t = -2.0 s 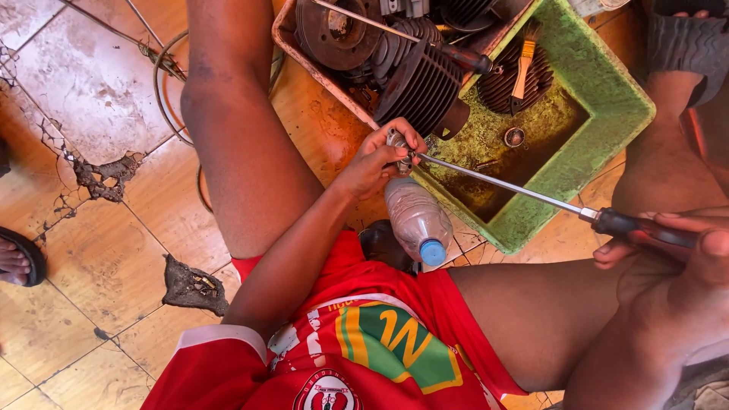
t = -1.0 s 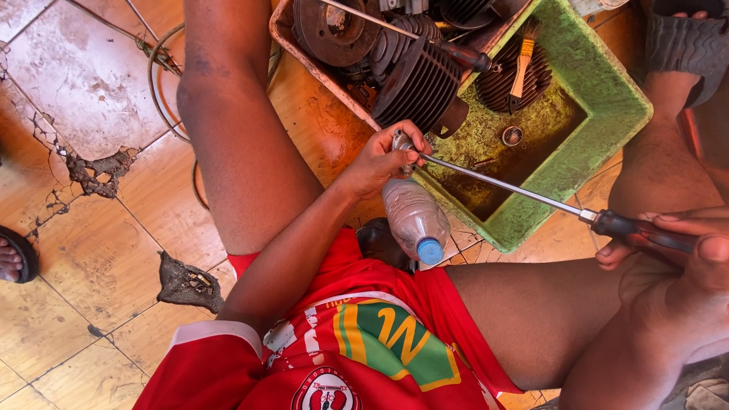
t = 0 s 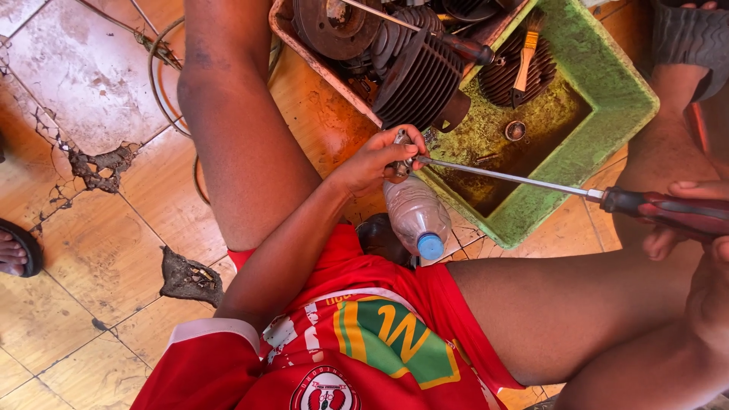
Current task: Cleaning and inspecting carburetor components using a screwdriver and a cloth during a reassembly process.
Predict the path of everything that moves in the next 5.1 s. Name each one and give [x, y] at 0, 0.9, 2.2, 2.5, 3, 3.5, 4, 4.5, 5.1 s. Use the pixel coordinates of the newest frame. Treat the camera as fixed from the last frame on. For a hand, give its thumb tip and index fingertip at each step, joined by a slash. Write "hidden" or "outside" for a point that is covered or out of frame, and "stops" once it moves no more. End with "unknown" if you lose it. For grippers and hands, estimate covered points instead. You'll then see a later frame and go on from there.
long screwdriver with red and black handle: [581, 192] [584, 195] [579, 194] [572, 198] [583, 195] [577, 206] [574, 195] [573, 192] [563, 197]
right hand: outside/[684, 183] outside/[698, 168] outside/[697, 194] [723, 237]/[725, 207] outside/[714, 161] outside outside [725, 210]/[727, 182] [704, 207]/[706, 205]

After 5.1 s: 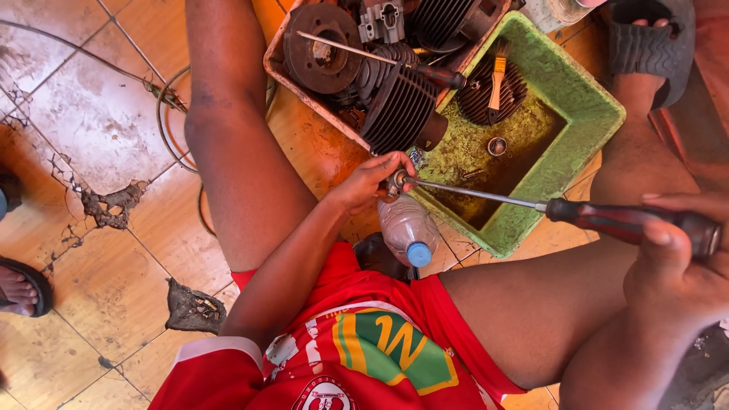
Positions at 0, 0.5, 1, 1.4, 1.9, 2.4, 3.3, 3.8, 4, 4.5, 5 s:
right hand: [661, 209]/[665, 207] [660, 229]/[662, 162] [661, 216]/[633, 163] [696, 205]/[655, 188] [671, 239]/[667, 187] [654, 234]/[677, 188] [650, 226]/[680, 153] [668, 224]/[667, 209] [666, 200]/[652, 179] [638, 229]/[672, 164] [662, 214]/[645, 191]

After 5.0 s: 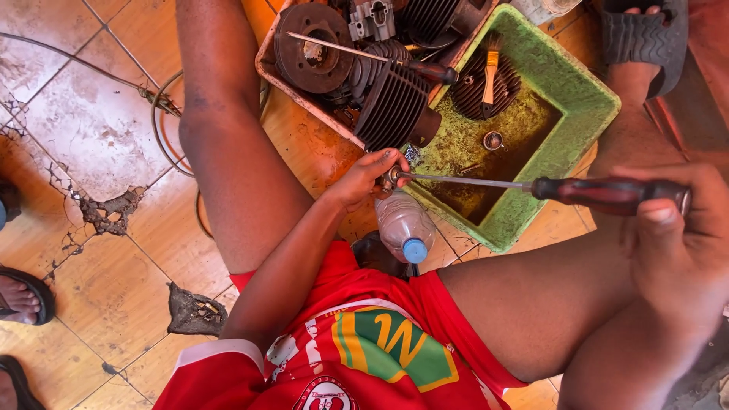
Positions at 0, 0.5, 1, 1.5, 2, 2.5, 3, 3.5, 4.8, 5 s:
long screwdriver with red and black handle: [522, 186] [518, 194] [510, 213] [535, 196] [518, 209] [511, 215] [503, 217] [515, 216] [426, 29] [425, 29]
small metal carburetor part: [391, 177] [392, 179] [389, 177] [389, 175] [384, 177] [383, 176] [385, 178] [383, 180] [368, 156] [369, 156]
left hand: [395, 151]/[405, 170] [395, 153]/[404, 172] [394, 153]/[403, 171] [391, 150]/[403, 166] [392, 150]/[396, 175] [387, 153]/[395, 171] [388, 160]/[397, 175] [387, 163]/[394, 175] [362, 131]/[376, 144] [363, 131]/[376, 144]
right hand: [655, 201]/[638, 178] [678, 215]/[666, 150] [594, 248]/[589, 229] [677, 189]/[652, 193] [572, 247]/[558, 211] [561, 243]/[561, 216] [553, 244]/[547, 219] [563, 247]/[560, 222] [437, 82]/[434, 53] [444, 74]/[442, 55]

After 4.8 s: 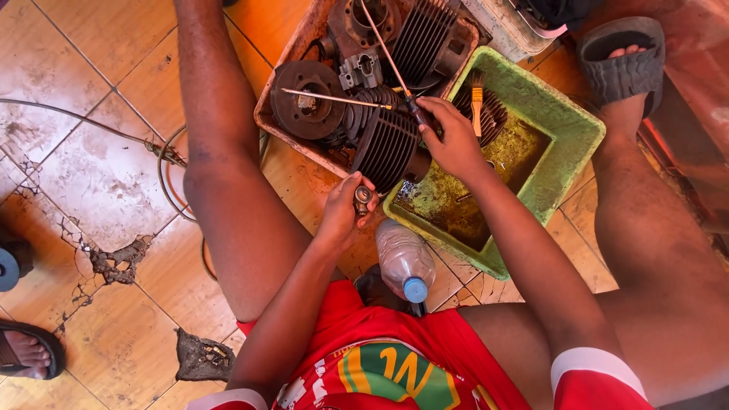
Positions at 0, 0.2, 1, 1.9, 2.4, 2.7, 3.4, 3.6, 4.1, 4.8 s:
small metal carburetor part: [362, 198] [363, 198] [376, 216] [430, 242] [428, 247] [428, 250] [446, 224] [424, 218] [405, 232] [422, 247]
black cloth with brown patch: [560, 11] [560, 11] outside [451, 194] [441, 195] [444, 214] [479, 191] [480, 198] [452, 230] [452, 258]
left hand: [355, 175]/[369, 186] [356, 175]/[369, 187] [376, 195]/[385, 204] [434, 220]/[413, 174] [408, 210]/[386, 171] [415, 216]/[402, 182] [445, 239]/[445, 207] [405, 213]/[431, 197] [391, 230]/[410, 210] [429, 239]/[425, 244]
right hand: [422, 127]/[417, 101] [428, 118]/[425, 101] outside [450, 222]/[457, 221] [427, 236]/[473, 184] [434, 216]/[447, 214] [491, 190]/[498, 173] [517, 176]/[511, 185] [440, 274]/[464, 197] [432, 263]/[434, 214]

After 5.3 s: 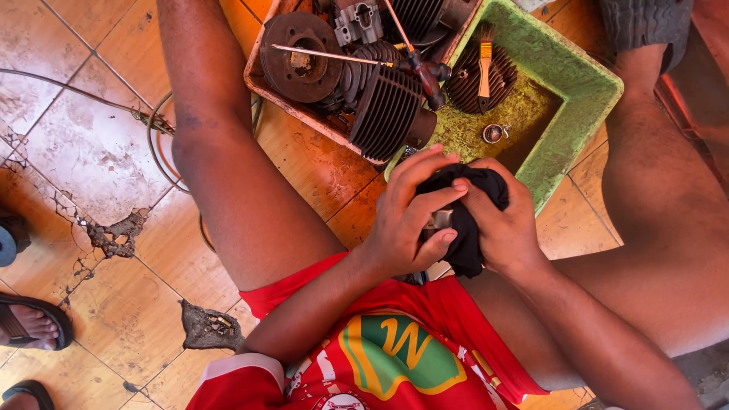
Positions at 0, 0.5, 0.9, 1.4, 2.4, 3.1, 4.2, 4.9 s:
small metal carburetor part: [441, 220] [435, 201] [429, 209] [454, 209] [419, 235] [415, 228] [435, 225] [353, 181]
black cloth with brown patch: [469, 211] [457, 224] [454, 224] [467, 226] [449, 229] [447, 249] [467, 251] [466, 224]
left hand: [456, 231]/[466, 186] [429, 196]/[449, 148] [424, 198]/[434, 138] [451, 223]/[451, 168] [406, 215]/[420, 158] [407, 223]/[422, 178] [420, 221]/[449, 197] [327, 164]/[350, 134]
right hand: [457, 181]/[458, 184] [436, 223]/[443, 171] [426, 221]/[436, 191] [480, 174]/[473, 185] [420, 250]/[426, 207] [427, 269]/[442, 207] [459, 200]/[460, 188] [499, 221]/[492, 170]

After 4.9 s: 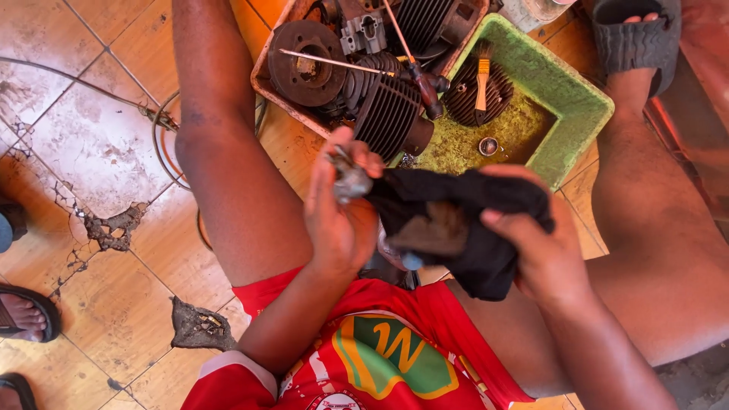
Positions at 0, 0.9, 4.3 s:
small metal carburetor part: [351, 180] [405, 235] hidden
black cloth with brown patch: [461, 225] [434, 215] hidden
left hand: [326, 162]/[349, 134] [413, 202]/[432, 158] [452, 72]/[459, 55]
right hand: [493, 223]/[488, 173] [415, 255]/[427, 184] unknown

